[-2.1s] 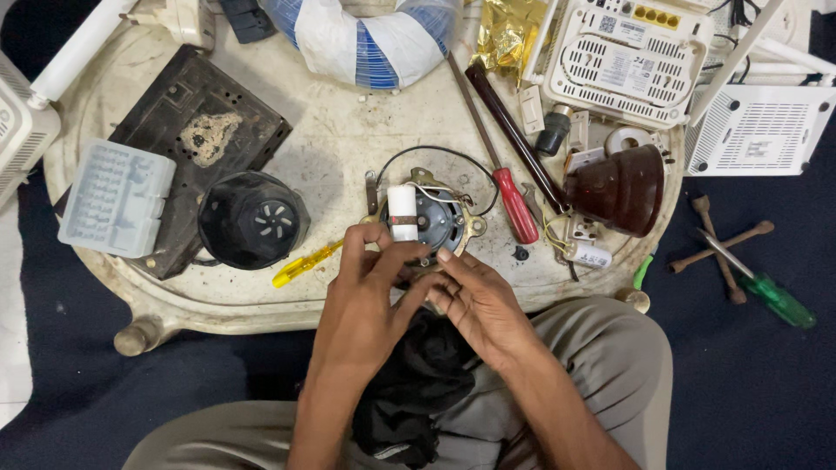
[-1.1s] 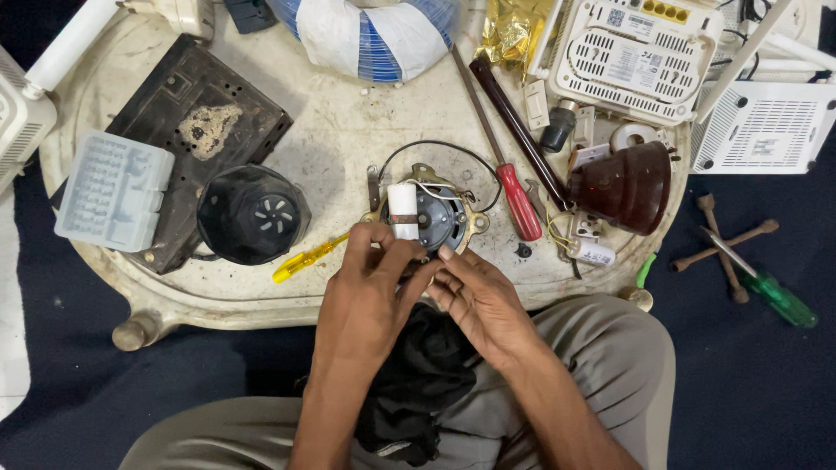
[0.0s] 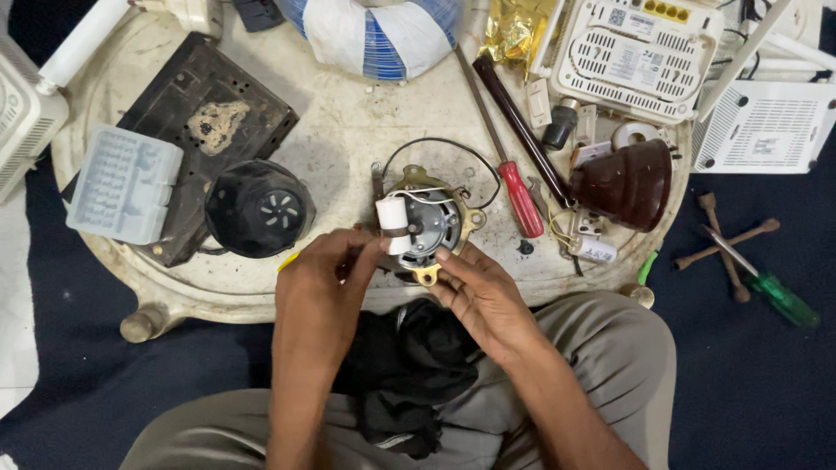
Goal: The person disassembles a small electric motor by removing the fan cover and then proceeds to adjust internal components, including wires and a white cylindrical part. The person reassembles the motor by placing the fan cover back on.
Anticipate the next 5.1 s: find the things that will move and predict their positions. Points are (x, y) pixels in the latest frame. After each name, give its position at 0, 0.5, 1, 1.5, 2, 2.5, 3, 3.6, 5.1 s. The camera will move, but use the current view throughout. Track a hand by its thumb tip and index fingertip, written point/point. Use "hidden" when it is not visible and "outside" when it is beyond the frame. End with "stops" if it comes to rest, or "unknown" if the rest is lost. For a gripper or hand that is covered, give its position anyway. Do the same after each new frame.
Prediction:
small electric motor with white capacitor: (425, 225) (420, 229) (422, 228) (428, 230) (425, 230) (453, 218) (453, 222) stops
brown metal strap bracket: (378, 183) (378, 183) (378, 183) (378, 183) (378, 183) (378, 183) (364, 187) (441, 214) (442, 222)
left hand: (376, 251)/(368, 245) (368, 274)/(360, 274) (391, 207)/(393, 186) (404, 210)/(399, 194) (319, 213)/(326, 206) (363, 233)/(355, 219) (376, 213)/(359, 184) (443, 244)/(433, 199) (448, 258)/(429, 226)
right hand: (447, 253)/(434, 248) (447, 253)/(434, 249) (448, 256)/(441, 247) (443, 261)/(444, 253) (451, 257)/(449, 253) (477, 245)/(468, 249) (472, 249)/(469, 255) (461, 259)/(454, 258) (463, 264)/(465, 254)

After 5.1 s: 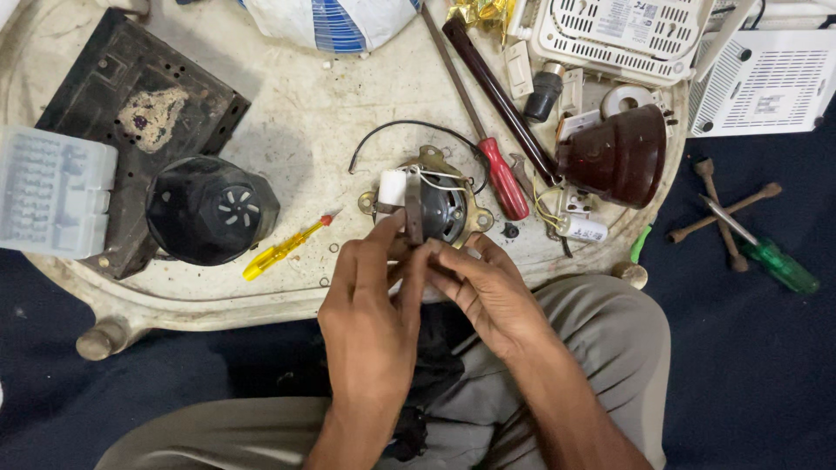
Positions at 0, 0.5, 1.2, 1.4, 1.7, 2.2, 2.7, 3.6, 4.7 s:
brown metal strap bracket: (414, 211) (405, 213) (387, 211) (397, 206) (404, 207) (413, 209) (413, 210) (437, 212) (435, 207)
left hand: (423, 253)/(399, 217) (413, 256)/(387, 231) (390, 253)/(385, 235) (395, 252)/(390, 232) (398, 251)/(389, 231) (405, 249)/(396, 229) (405, 254)/(401, 235) (342, 248)/(328, 239) (417, 271)/(412, 242)

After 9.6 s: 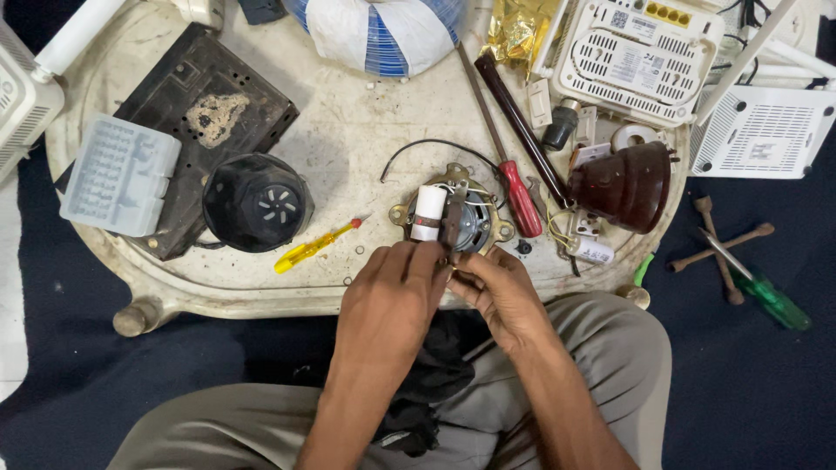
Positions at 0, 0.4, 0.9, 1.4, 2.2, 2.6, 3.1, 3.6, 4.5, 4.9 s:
small electric motor with white capacitor: (452, 221) (452, 219) (455, 218) (455, 218) (462, 218) (463, 222) (458, 231) (462, 232) stops
brown metal strap bracket: (452, 219) (453, 218) (456, 217) (456, 216) (458, 214) (449, 222) (448, 238) (449, 244) (464, 241) (469, 241)
left hand: (442, 273)/(435, 259) (442, 275)/(434, 265) (437, 280)/(437, 263) (440, 274)/(430, 269) (458, 241)/(442, 212) (451, 184)/(450, 175) (449, 211)/(437, 209) (447, 219)/(459, 196) (463, 212)/(450, 199) (463, 215)/(461, 196)
right hand: (468, 253)/(461, 251) (468, 253)/(462, 253) (471, 251)/(465, 249) (472, 254)/(466, 251) (474, 252)/(465, 242) (468, 255)/(466, 259) (481, 250)/(497, 220) (468, 235)/(476, 196) (502, 215)/(495, 193) (481, 189)/(471, 189)

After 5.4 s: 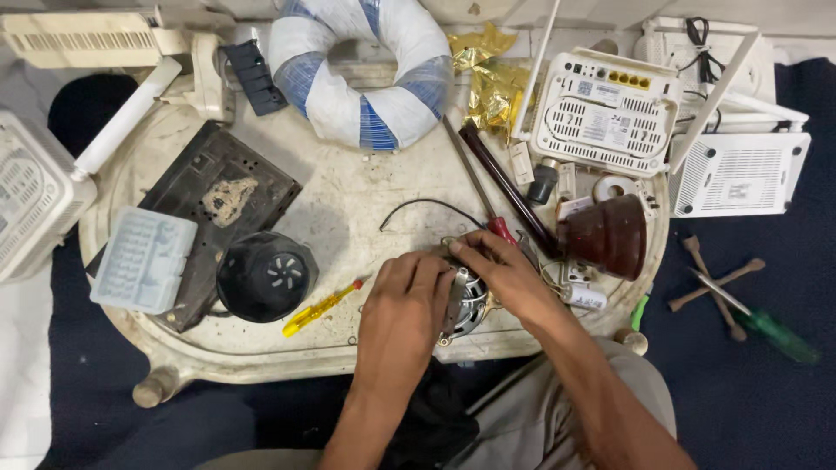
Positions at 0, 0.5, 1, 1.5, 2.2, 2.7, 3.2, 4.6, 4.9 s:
left hand: (450, 272)/(444, 259) (448, 275)/(438, 256) (447, 276)/(445, 261) (445, 280)/(437, 259) (446, 276)/(441, 255) (435, 256)/(428, 266) (424, 245)/(435, 248) (430, 249)/(434, 261) (434, 249)/(436, 261)

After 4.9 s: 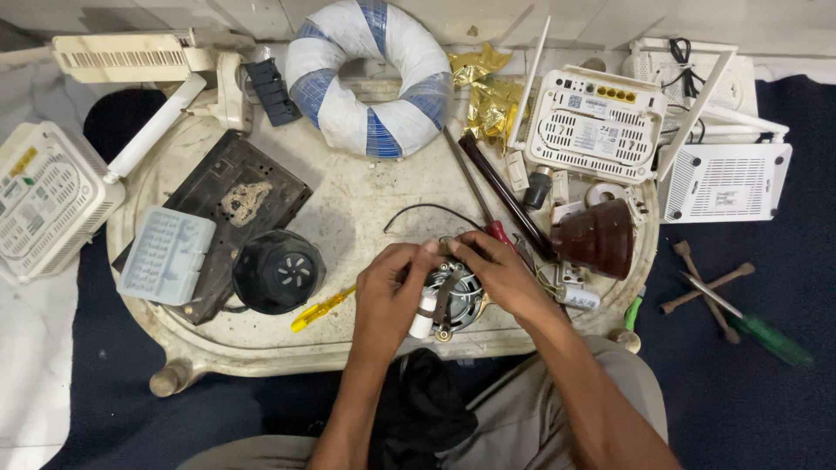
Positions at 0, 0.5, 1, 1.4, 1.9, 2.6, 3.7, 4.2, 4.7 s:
left hand: (431, 248)/(434, 260) (438, 257)/(436, 252) (437, 265)/(437, 259) (439, 263)/(435, 259) (438, 263)/(437, 253) (435, 259)/(438, 259) (429, 258)/(433, 253) stops

